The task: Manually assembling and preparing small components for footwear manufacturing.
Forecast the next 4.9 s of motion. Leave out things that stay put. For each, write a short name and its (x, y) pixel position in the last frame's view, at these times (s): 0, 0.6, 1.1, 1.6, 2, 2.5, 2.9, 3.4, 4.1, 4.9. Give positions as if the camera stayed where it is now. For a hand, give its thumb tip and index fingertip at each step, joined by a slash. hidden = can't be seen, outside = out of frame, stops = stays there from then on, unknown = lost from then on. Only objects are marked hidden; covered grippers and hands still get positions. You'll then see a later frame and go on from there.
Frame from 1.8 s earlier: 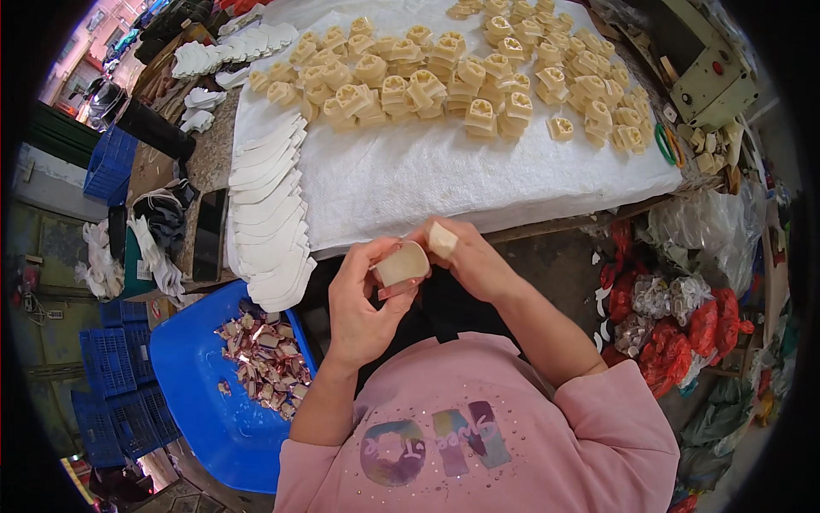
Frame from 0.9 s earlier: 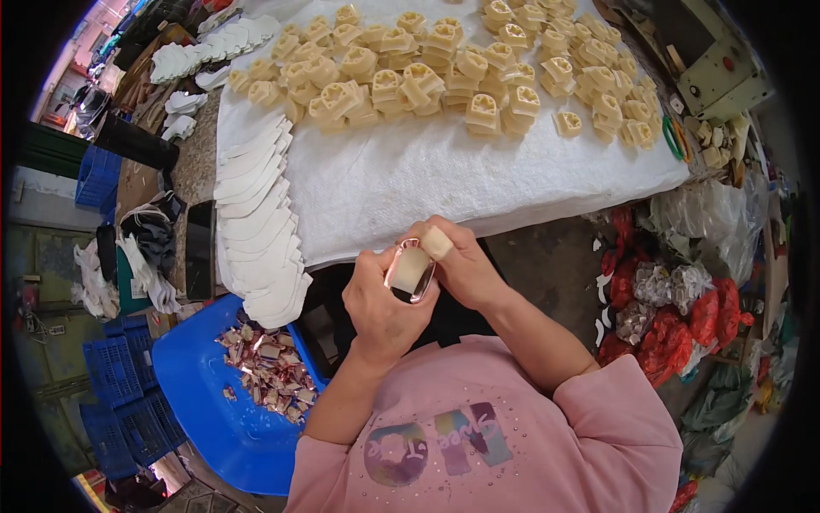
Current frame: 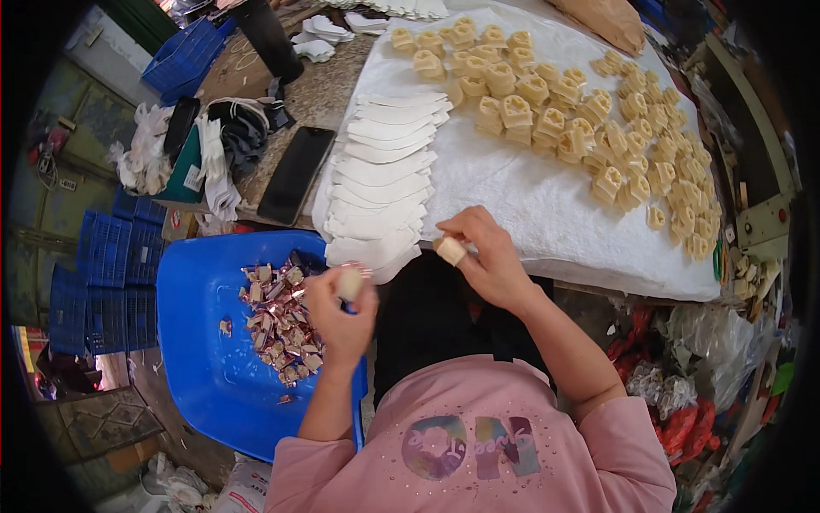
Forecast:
heel block covered in pink foil: (350, 283) (283, 299) stops
beige plastic heel block: (609, 181) (609, 181) (609, 181) (609, 181) (606, 180) (603, 180) (591, 194) (531, 226) (511, 275) (504, 258)
curved white-backed pink foil strip: (381, 265) (381, 265) (358, 272) (377, 257) (468, 251) (479, 253) (466, 242) (456, 229) (474, 253) (486, 251)
left hand: (364, 288)/(342, 273) (341, 267)/(324, 240) (350, 265)/(337, 240) (405, 280)/(396, 244) (461, 253)/(476, 241) (471, 251)/(484, 246) (454, 235)/(469, 231) (436, 227)/(459, 212) (469, 260)/(494, 249) (457, 258)/(465, 249)
right hand: (448, 247)/(440, 230) (385, 256)/(369, 242) (377, 260)/(359, 256) (477, 238)/(470, 223) (588, 210)/(593, 181) (613, 198)/(607, 181) (594, 211)/(592, 187) (538, 240)/(533, 216) (516, 275)/(530, 265) (512, 271)/(518, 261)

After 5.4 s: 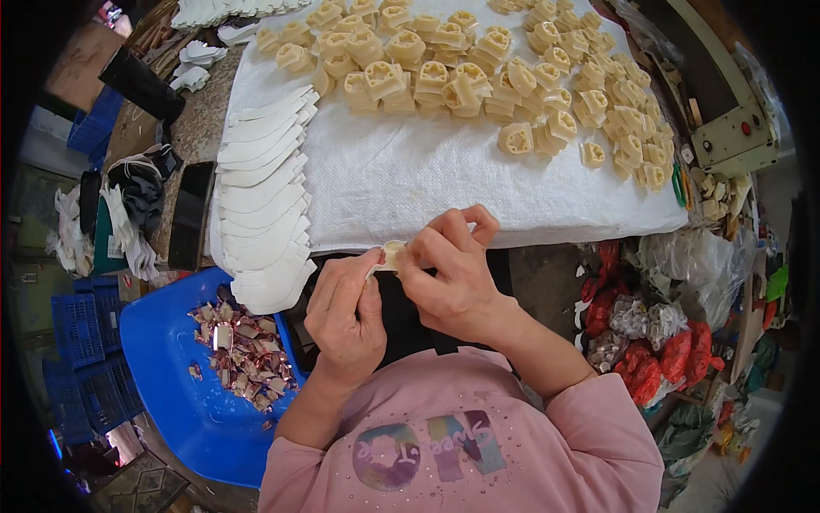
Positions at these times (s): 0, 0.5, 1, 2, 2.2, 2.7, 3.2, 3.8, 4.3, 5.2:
beige plastic heel block: (393, 255) (401, 284) (402, 282) (414, 286) (422, 272) (427, 281) (451, 289) (463, 279) (478, 302) (466, 319)
curved white-backed pink foil strip: (381, 259) (404, 272) (402, 271) (425, 271) (423, 265) (425, 283) (394, 291) (412, 286) (429, 291) (442, 319)
left hand: (367, 274)/(373, 255) (391, 282)/(386, 263) (406, 278)/(392, 280) (400, 302)/(406, 300) (409, 294)/(415, 290) (403, 291)/(391, 300) (397, 291)/(385, 282) (393, 259)/(382, 267) (411, 293)/(400, 289) (409, 294)/(398, 216)
right hand: (414, 278)/(406, 271) (418, 289)/(407, 278) (414, 300)/(406, 291) (457, 270)/(434, 261) (450, 266)/(428, 261) (432, 276)/(411, 249) (401, 264)/(384, 246) (412, 257)/(417, 259) (422, 274)/(403, 241) (414, 278)/(401, 286)

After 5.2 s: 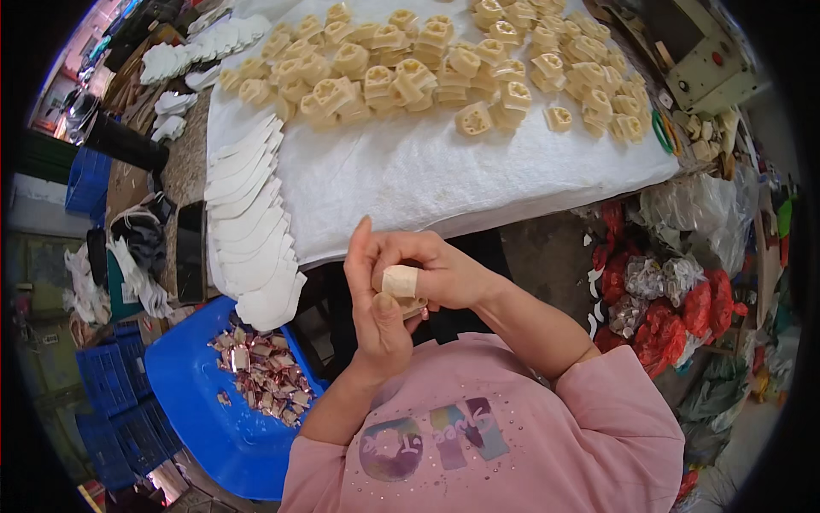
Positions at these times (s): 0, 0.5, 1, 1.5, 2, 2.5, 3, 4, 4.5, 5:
beige plastic heel block: (406, 303) (387, 288) (381, 273) (378, 263) (373, 262) (375, 265) (371, 266) (365, 268) (391, 281) (392, 283)
curved white-backed pink foil strip: (416, 309) (378, 280) (370, 273) (376, 263) (368, 258) (372, 254) (369, 255) (364, 273) (390, 296) (397, 295)
left hand: (373, 289)/(363, 220) (363, 271)/(357, 240) (359, 296)/(344, 221) (390, 276)/(382, 246) (373, 271)/(388, 255) (352, 262)/(389, 250) (332, 260)/(383, 247) (372, 281)/(373, 247) (393, 292)/(378, 250) (412, 284)/(379, 257)
right hand: (383, 274)/(376, 283) (393, 290)/(363, 266) (390, 272)/(384, 238) (390, 261)/(393, 251) (389, 269)/(399, 263) (388, 268)/(402, 269) (387, 257)/(396, 267) (399, 243)/(402, 255) (389, 256)/(398, 266) (400, 252)/(390, 259)

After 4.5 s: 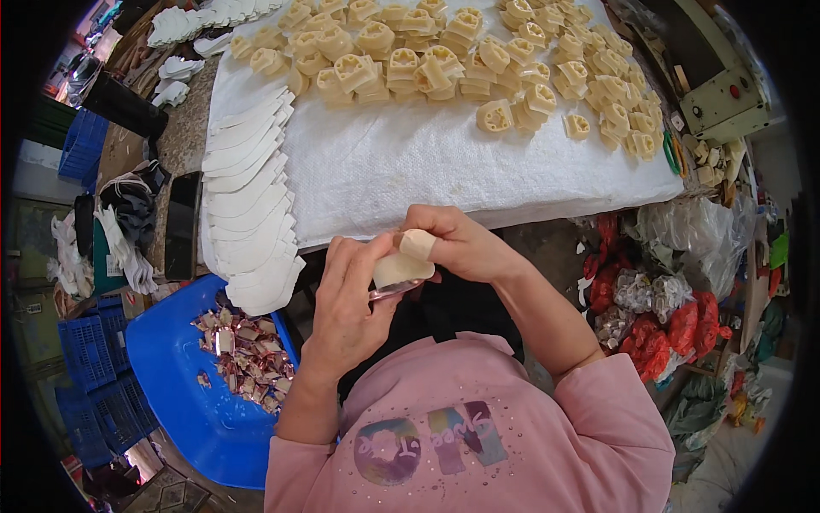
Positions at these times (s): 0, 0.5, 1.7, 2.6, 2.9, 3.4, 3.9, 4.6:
beige plastic heel block: (401, 271) (403, 273) (381, 255) hidden hidden hidden hidden hidden
curved white-backed pink foil strip: (398, 286) (407, 286) (381, 254) hidden hidden hidden hidden hidden
curved white-backed pink foil strip: (266, 298) (266, 298) (266, 298) (266, 298) (260, 299) (264, 299) (267, 298) (277, 284)
left hand: (401, 282)/(392, 236) (422, 276)/(392, 244) (386, 272)/(377, 257) (255, 310)/(235, 289) (283, 305)/(250, 270) (282, 308)/(252, 272) (279, 310)/(254, 274) (256, 287)/(259, 276)
right hand: (402, 244)/(409, 255) (415, 241)/(402, 247) (388, 278)/(384, 245) (302, 271)/(283, 261) (285, 290)/(260, 283) (284, 287)/(267, 280) (291, 282)/(268, 283) (294, 262)/(278, 259)

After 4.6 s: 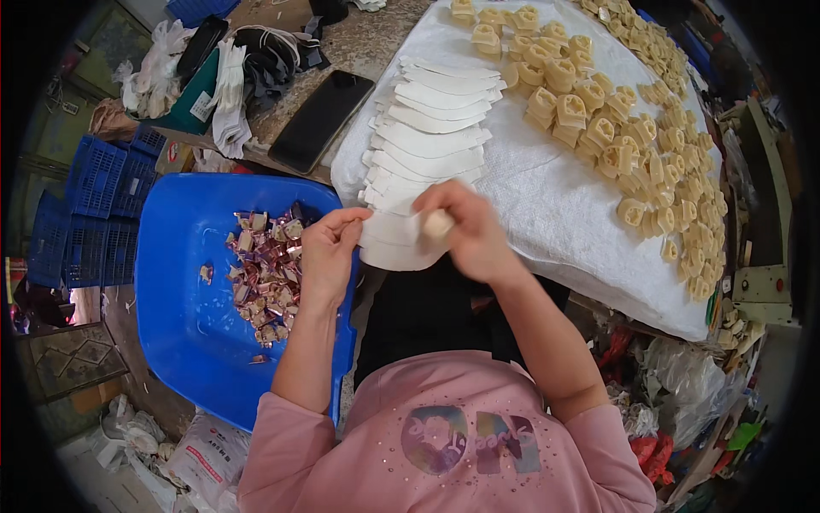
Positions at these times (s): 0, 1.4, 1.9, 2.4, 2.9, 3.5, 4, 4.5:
beige plastic heel block: (630, 212) (582, 229) (578, 222) (554, 273) (543, 271) (533, 260) (534, 257) (537, 290)
curved white-backed pink foil strip: (395, 232) (503, 229) (498, 228) (509, 240) (509, 244) (510, 248) (521, 257) (528, 281)
left hand: (363, 221)/(372, 213) (497, 224)/(512, 221) (484, 219)/(505, 215) (508, 248)/(532, 242) (512, 253)/(535, 244) (496, 251)/(500, 242) (518, 267)/(526, 247) (533, 278)/(528, 271)
right hand: (441, 225)/(434, 213) (580, 242)/(586, 225) (579, 234)/(582, 214) (555, 273)/(578, 266) (543, 275)/(568, 264) (539, 280)/(554, 266) (535, 285)/(537, 272) (534, 293)/(537, 286)

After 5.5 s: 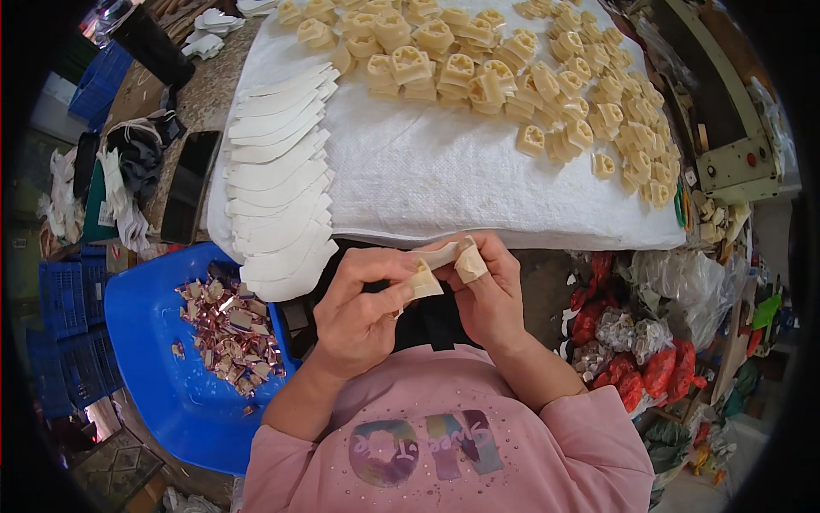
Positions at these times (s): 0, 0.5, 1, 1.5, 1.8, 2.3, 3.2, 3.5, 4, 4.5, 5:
beige plastic heel block: (423, 281) (429, 258) (430, 292) (437, 265) (437, 261) (428, 250) (436, 288) (426, 289) (415, 265) (418, 269) (414, 253)
curved white-backed pink foil strip: (436, 256) (432, 252) (445, 298) (442, 272) (445, 267) (443, 257) (442, 301) (428, 298) (407, 256) (406, 258) (412, 249)
left hand: (412, 292)/(411, 290) (414, 276)/(417, 270) (427, 290)/(423, 296) (426, 256)/(418, 251) (433, 255)/(426, 252) (426, 265)/(420, 262) (406, 266)/(424, 213) (407, 270)/(413, 229) (397, 256)/(402, 214) (421, 280)/(411, 210) (446, 307)/(388, 202)
right hand: (467, 251)/(445, 237) (450, 265)/(433, 249) (435, 288)/(424, 254) (447, 248)/(435, 236) (448, 246)/(447, 243) (446, 250)/(429, 214) (429, 241)/(416, 250) (415, 270)/(398, 265) (429, 267)/(406, 237) (433, 237)/(403, 237) (422, 260)/(425, 230)

